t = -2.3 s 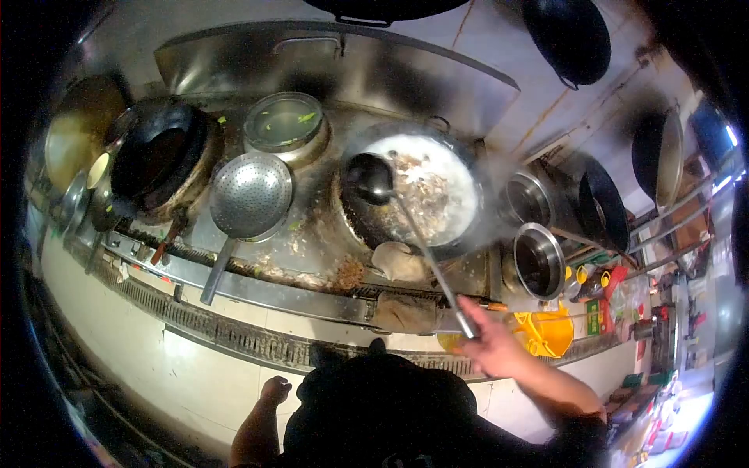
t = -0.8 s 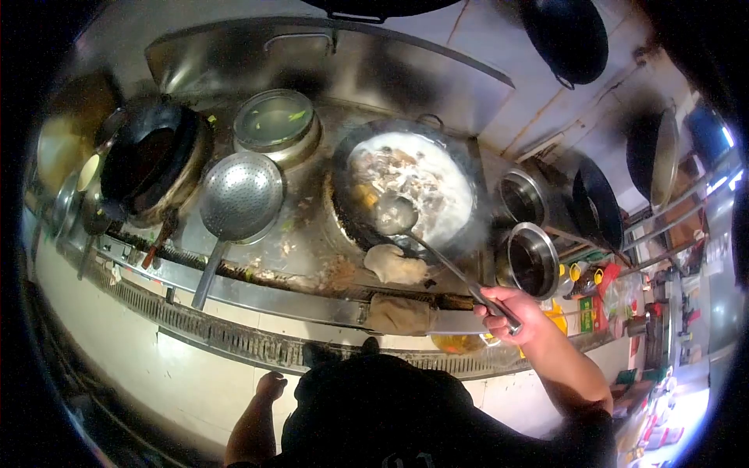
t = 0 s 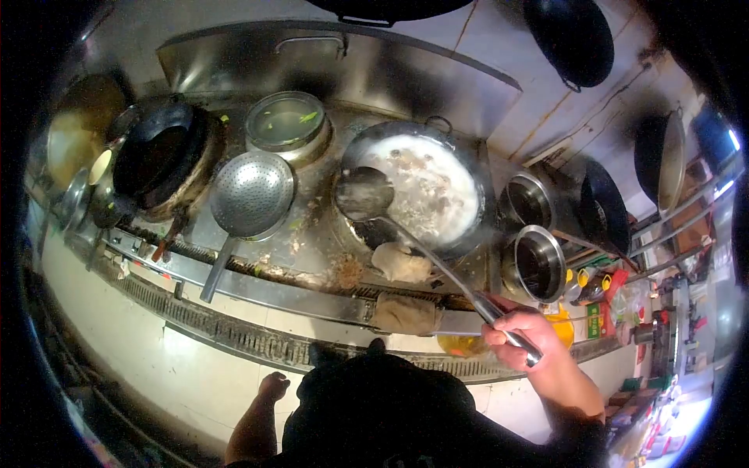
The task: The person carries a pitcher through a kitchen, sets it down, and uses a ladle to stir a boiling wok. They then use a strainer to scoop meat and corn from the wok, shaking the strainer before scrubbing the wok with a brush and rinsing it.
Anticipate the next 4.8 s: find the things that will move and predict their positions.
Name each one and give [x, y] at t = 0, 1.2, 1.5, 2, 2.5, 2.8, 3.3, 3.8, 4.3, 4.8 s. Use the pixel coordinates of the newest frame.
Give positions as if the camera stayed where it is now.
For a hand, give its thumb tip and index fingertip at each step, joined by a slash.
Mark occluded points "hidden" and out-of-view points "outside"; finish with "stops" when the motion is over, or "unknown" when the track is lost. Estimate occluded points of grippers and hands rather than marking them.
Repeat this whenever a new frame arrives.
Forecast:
long-handled steel ladle: [419, 247] [463, 185] [450, 202] [461, 226] [461, 203] [480, 203] [448, 243] [459, 208] [466, 201] [427, 226]
right hand: [500, 317]/[497, 327] [491, 270]/[497, 239] [472, 267]/[475, 246] [507, 271]/[491, 258] [504, 290]/[498, 264] [502, 283]/[503, 253] [485, 268]/[482, 272] [503, 273]/[490, 256] [485, 256]/[486, 227] [459, 261]/[467, 266]

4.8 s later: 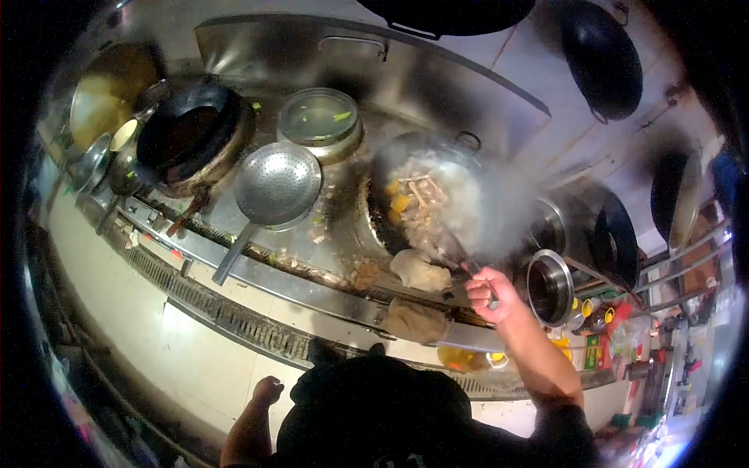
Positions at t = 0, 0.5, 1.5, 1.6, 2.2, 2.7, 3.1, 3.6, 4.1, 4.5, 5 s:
long-handled steel ladle: [452, 238] [445, 226] [469, 213] [462, 206] [308, 185] [296, 177] [381, 147] [486, 227] [454, 240] [459, 251] [483, 241]
left hand: [282, 387]/[277, 383] [285, 389]/[280, 386] [274, 373]/[271, 369] [272, 374]/[269, 370] [244, 353]/[243, 354] [222, 275]/[211, 262] [219, 285]/[213, 267] [318, 352]/[323, 343] [364, 365]/[377, 361] [379, 373]/[392, 364] [394, 380]/[408, 370]
right hand: [479, 275]/[485, 281] [483, 270]/[467, 257] [519, 258]/[511, 262] [514, 254]/[510, 260] [366, 231]/[342, 220] [333, 260]/[335, 226] [403, 275]/[413, 236] [493, 306]/[500, 286] [481, 286]/[485, 290] [496, 296]/[480, 289] [533, 292]/[510, 281]

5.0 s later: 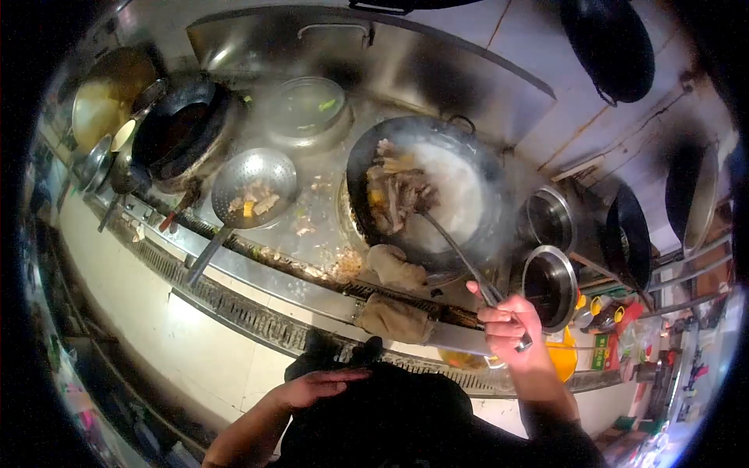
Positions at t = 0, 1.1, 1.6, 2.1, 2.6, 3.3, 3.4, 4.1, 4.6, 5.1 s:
long-handled steel ladle: [447, 240] [265, 174] [263, 167] [439, 173] [446, 206] [395, 218] [392, 213] [424, 214] [303, 174] [268, 245]
left hand: [344, 386]/[365, 376] [222, 351]/[224, 352] [220, 356]/[220, 358] [246, 350]/[247, 351] [261, 358]/[261, 359] [254, 361]/[254, 363] [253, 359]/[252, 360] [250, 344]/[249, 345] [235, 346]/[237, 347] [219, 356]/[221, 357]
right hand: [507, 304]/[479, 289] [297, 249]/[286, 228] [287, 256]/[298, 223] [437, 280]/[458, 245] [471, 278]/[469, 262] [444, 280]/[414, 264] [443, 279]/[414, 264] [470, 303]/[443, 279] [350, 270]/[327, 243] [260, 253]/[261, 239]

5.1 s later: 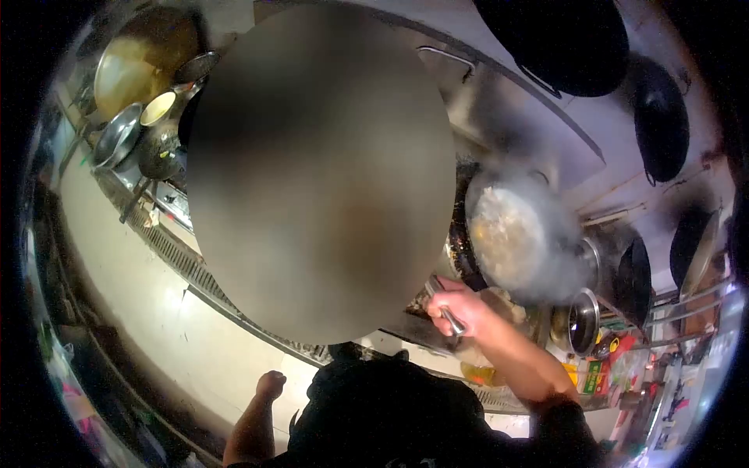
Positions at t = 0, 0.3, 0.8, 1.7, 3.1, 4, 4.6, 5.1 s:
long-handled steel ladle: [438, 295] [407, 219] [519, 216] [538, 283] [455, 234] [391, 198] [548, 250] [575, 290]
left hand: [282, 381]/[282, 382] [285, 384]/[286, 385] [295, 375]/[292, 375] [324, 385]/[320, 383] [290, 376]/[287, 376] [288, 383]/[288, 384] [358, 367]/[353, 363] [477, 364]/[479, 367]
right hand: [435, 304]/[421, 286] [455, 308]/[458, 274] [526, 316]/[536, 287] [560, 332]/[546, 322] [514, 304]/[485, 289] [439, 298]/[438, 266] [543, 357]/[551, 324] [581, 364]/[580, 339]

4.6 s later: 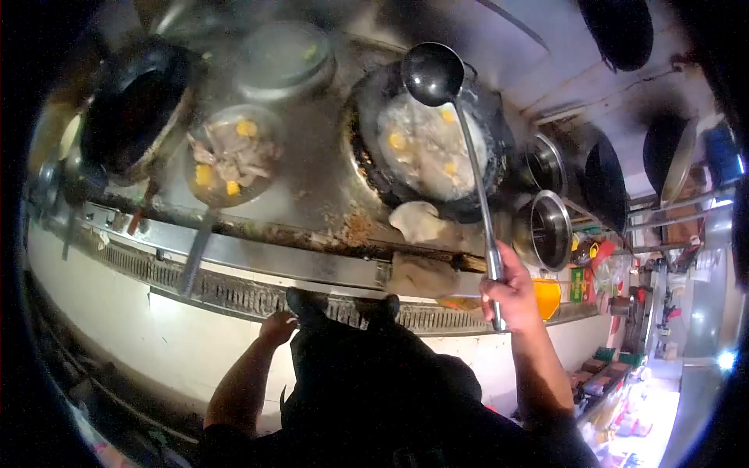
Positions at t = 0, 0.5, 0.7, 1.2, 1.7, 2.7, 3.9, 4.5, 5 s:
long-handled steel ladle: [466, 140] [527, 193] [532, 192] [537, 193] [530, 183] [564, 127] [538, 154] [391, 141] [329, 96]
black wok with loop handles: [431, 140] [431, 140] [431, 140] [431, 140] [431, 140] [441, 162] [418, 180] [288, 212] [271, 211]
crumpled beige cloth: [421, 223] [421, 223] [421, 223] [421, 223] [421, 223] [394, 242] [325, 259] [178, 276] [172, 284]
left hand: [295, 323]/[291, 320] [435, 292]/[438, 295] [431, 290]/[434, 293] [424, 289]/[430, 290] [426, 302]/[427, 307] [413, 246]/[405, 242] [334, 264]/[331, 251] [182, 280]/[184, 270] [172, 282]/[178, 273]
right hand: [487, 291]/[492, 244] [550, 290]/[545, 257] [557, 290]/[551, 258] [560, 290]/[553, 258] [553, 288]/[549, 254] [549, 209]/[549, 201] [562, 219]/[572, 230] [445, 263]/[429, 260] [369, 205]/[386, 232]

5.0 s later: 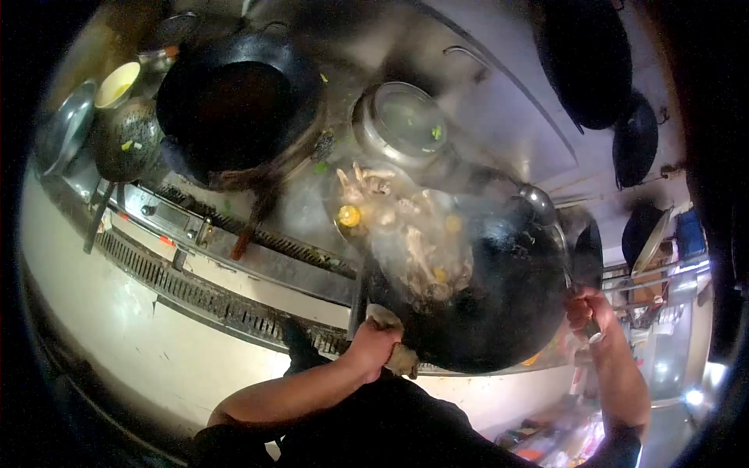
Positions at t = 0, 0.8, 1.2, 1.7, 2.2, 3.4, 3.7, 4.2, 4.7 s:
long-handled steel ladle: [559, 240] [583, 222] [576, 241] [587, 276] [597, 273] [576, 164] [586, 181] [602, 202] [600, 268]
black wok with loop handles: [468, 278] [487, 268] [488, 281] [513, 297] [520, 293] [477, 231] [476, 235] [497, 244] [533, 269]
crumpled beige cloth: [391, 335] [417, 334] [423, 340] [451, 347] [455, 344] [415, 320] [411, 320] [427, 329] [476, 297]
left hand: [401, 333]/[398, 324] [426, 329]/[427, 325] [432, 343]/[431, 341] [459, 349]/[453, 347] [461, 347]/[458, 344] [426, 321]/[428, 309] [424, 321]/[423, 317] [438, 331]/[436, 330] [482, 306]/[475, 301]
right hand: [582, 293]/[588, 301] [611, 269]/[620, 275] [602, 288]/[601, 289] [603, 306]/[605, 310] [610, 294]/[609, 301] [620, 228]/[621, 225] [631, 243]/[632, 240] [635, 270]/[635, 268] [606, 299]/[606, 301]

